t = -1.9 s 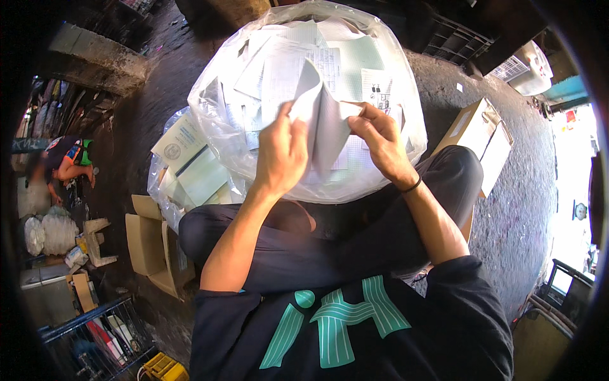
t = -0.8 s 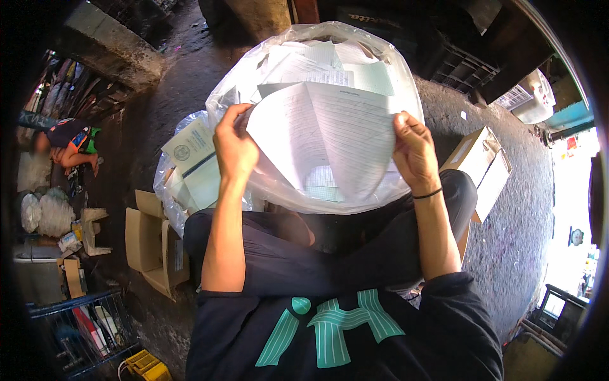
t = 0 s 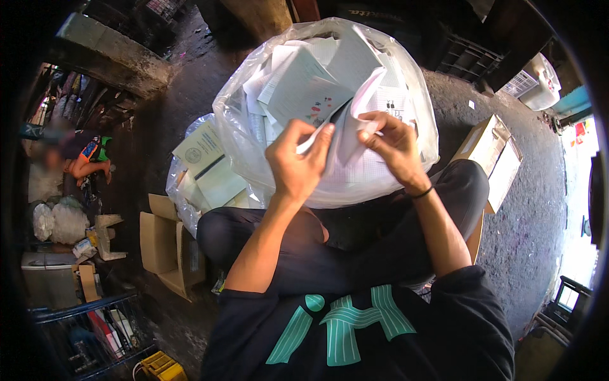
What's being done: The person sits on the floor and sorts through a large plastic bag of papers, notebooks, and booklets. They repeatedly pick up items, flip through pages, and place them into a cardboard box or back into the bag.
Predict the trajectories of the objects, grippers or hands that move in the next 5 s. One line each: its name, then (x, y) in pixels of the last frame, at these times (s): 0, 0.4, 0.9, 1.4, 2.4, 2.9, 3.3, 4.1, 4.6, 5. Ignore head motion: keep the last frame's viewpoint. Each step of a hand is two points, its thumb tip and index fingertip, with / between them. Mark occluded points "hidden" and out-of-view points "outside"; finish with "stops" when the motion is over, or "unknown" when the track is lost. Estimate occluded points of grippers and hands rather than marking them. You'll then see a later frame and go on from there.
bundle of lined pages with red marks: (333, 100) (334, 107) (333, 119) (331, 121) (309, 118) (271, 120) (278, 119) (286, 131) (307, 117) (315, 120)
lined sheet with blue drawing: hidden hidden hidden hidden hidden (403, 111) (375, 114) (398, 125) stops
left hand: (327, 129)/(317, 128) (353, 153)/(343, 116) (326, 139)/(323, 113) (294, 122)/(296, 123) (342, 145)/(320, 153) (223, 114)/(219, 128) (312, 123)/(303, 105) (312, 121)/(298, 125) (342, 154)/(324, 114) (346, 164)/(329, 116)
right hand: (359, 135)/(364, 136) (350, 154)/(353, 149) (348, 154)/(349, 148) (363, 129)/(366, 122) (329, 162)/(332, 131) (439, 96)/(438, 102) (388, 121)/(418, 103) (330, 170)/(331, 134) (334, 168)/(331, 142) (338, 171)/(333, 139)

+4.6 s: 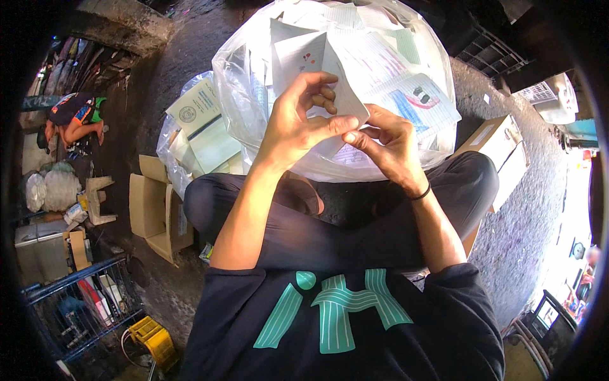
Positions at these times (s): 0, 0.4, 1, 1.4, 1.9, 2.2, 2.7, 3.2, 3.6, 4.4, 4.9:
bundle of lined pages with red marks: (319, 81) (327, 84) (329, 87) (263, 72) (327, 78) (346, 88) (342, 93) (342, 96) (346, 92) (336, 82) (343, 101)
left hand: (354, 127)/(339, 80) (357, 138)/(344, 83) (338, 107)/(335, 89) (177, 87)/(185, 83) (337, 100)/(323, 108) (348, 115)/(342, 113) (338, 112)/(337, 102) (331, 108)/(335, 105) (333, 117)/(336, 119) (254, 96)/(252, 90) (276, 110)/(259, 86)
right hand: (343, 141)/(342, 111) (347, 145)/(345, 108) (360, 114)/(359, 116) (478, 96)/(470, 94) (329, 144)/(337, 113) (334, 131)/(352, 105) (337, 127)/(341, 105) (343, 126)/(342, 106) (350, 116)/(353, 108) (410, 99)/(422, 83) (364, 123)/(387, 93)

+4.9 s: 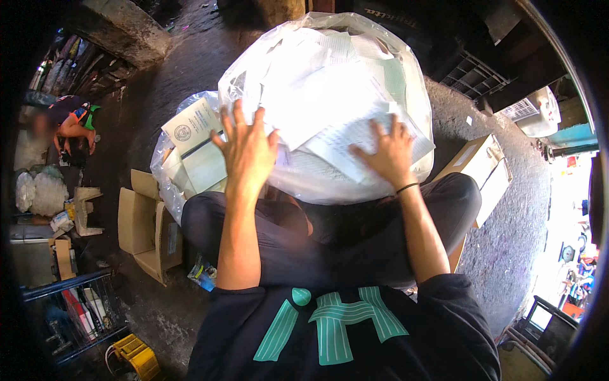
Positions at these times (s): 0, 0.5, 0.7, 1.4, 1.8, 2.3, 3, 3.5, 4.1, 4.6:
large clear plastic bag of papers: (326, 107) (326, 107) (332, 107) (342, 108) (344, 105) (339, 110) stops
left hand: (273, 134)/(258, 110) (249, 128)/(222, 105) (310, 137)/(301, 111) (402, 184)/(407, 173) (301, 121)/(300, 101) (383, 140)/(396, 132) (319, 119)/(346, 105) (218, 138)/(214, 121) (224, 152)/(229, 131) (240, 145)/(245, 123)
right hand: (354, 148)/(376, 119) (391, 119)/(414, 95) (429, 117)/(450, 118) (449, 107)/(449, 103) (450, 107)/(449, 103) (446, 104)/(445, 95) (449, 99)/(471, 86) (433, 101)/(437, 94) (406, 259)/(418, 250) (399, 252)/(410, 233)

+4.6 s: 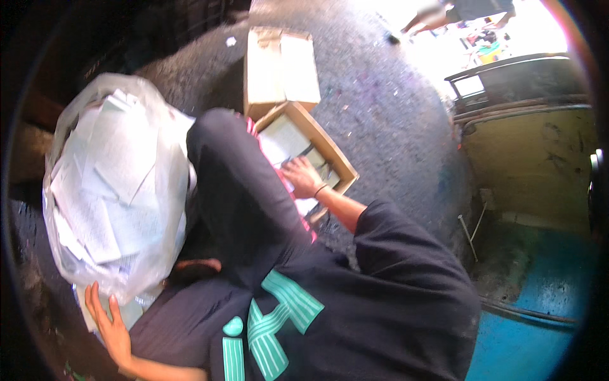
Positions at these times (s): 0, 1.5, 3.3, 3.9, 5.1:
exam booklet with lined pages: (288, 152) (71, 246) (96, 197) (87, 228) (113, 240)
cream booklet cover: hidden hidden (76, 277) (55, 253) (113, 304)
left hand: (108, 298)/(95, 283) (71, 266)/(79, 239) (52, 318)/(50, 308) (50, 279)/(37, 278) (74, 251)/(76, 271)
right hand: (288, 193)/(276, 172) (109, 286)/(82, 224) (93, 166)/(82, 192) (106, 231)/(74, 190) (75, 250)/(77, 227)

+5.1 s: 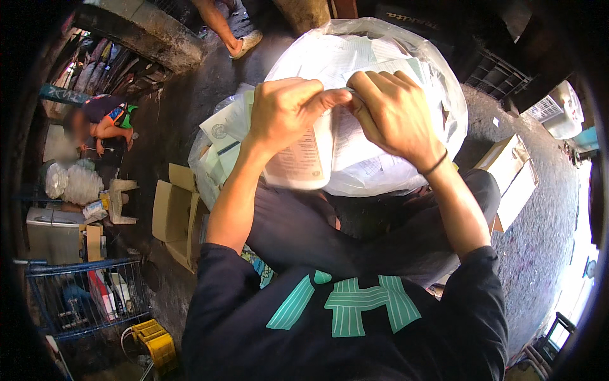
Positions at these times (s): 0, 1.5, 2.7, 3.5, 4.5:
exam booklet with lined pages: (357, 133) (441, 87) (401, 88) (368, 126) (346, 114)
cream booklet cover: (297, 152) (234, 161) stops
left hand: (346, 99)/(316, 102) (273, 150)/(266, 130) (228, 119)/(221, 101) (378, 150)/(372, 94) (319, 68)/(325, 66)
right hand: (347, 100)/(364, 95) (486, 30)/(476, 43) (455, 32)/(446, 49) (378, 77)/(369, 88) (365, 116)/(366, 83)

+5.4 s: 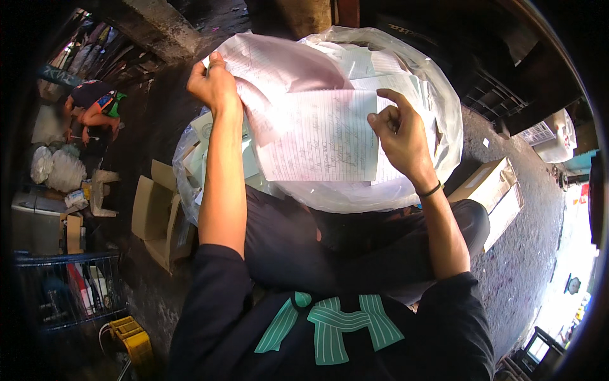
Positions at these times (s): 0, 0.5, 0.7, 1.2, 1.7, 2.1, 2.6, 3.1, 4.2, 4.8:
exam booklet with lined pages: (319, 135) (342, 147) (365, 153) (326, 134) (305, 124) (305, 136) (297, 133) (415, 97) (368, 131) (366, 137)
loose lined sheet: (276, 67) (314, 42) (346, 79) hidden hidden hidden hidden hidden hidden hidden
left hand: (209, 55)/(212, 56) (268, 41)/(261, 30) (372, 140)/(378, 93) (307, 101)/(306, 91) (262, 80)/(257, 80) (213, 65)/(221, 70) unknown
right hand: (374, 120)/(380, 100) (382, 144)/(381, 128) (393, 130)/(390, 124) (356, 138)/(365, 119) (349, 134)/(364, 121) (343, 129)/(365, 108) (314, 146)/(330, 142) (437, 104)/(428, 112) (369, 144)/(379, 137) (369, 145)/(377, 135)

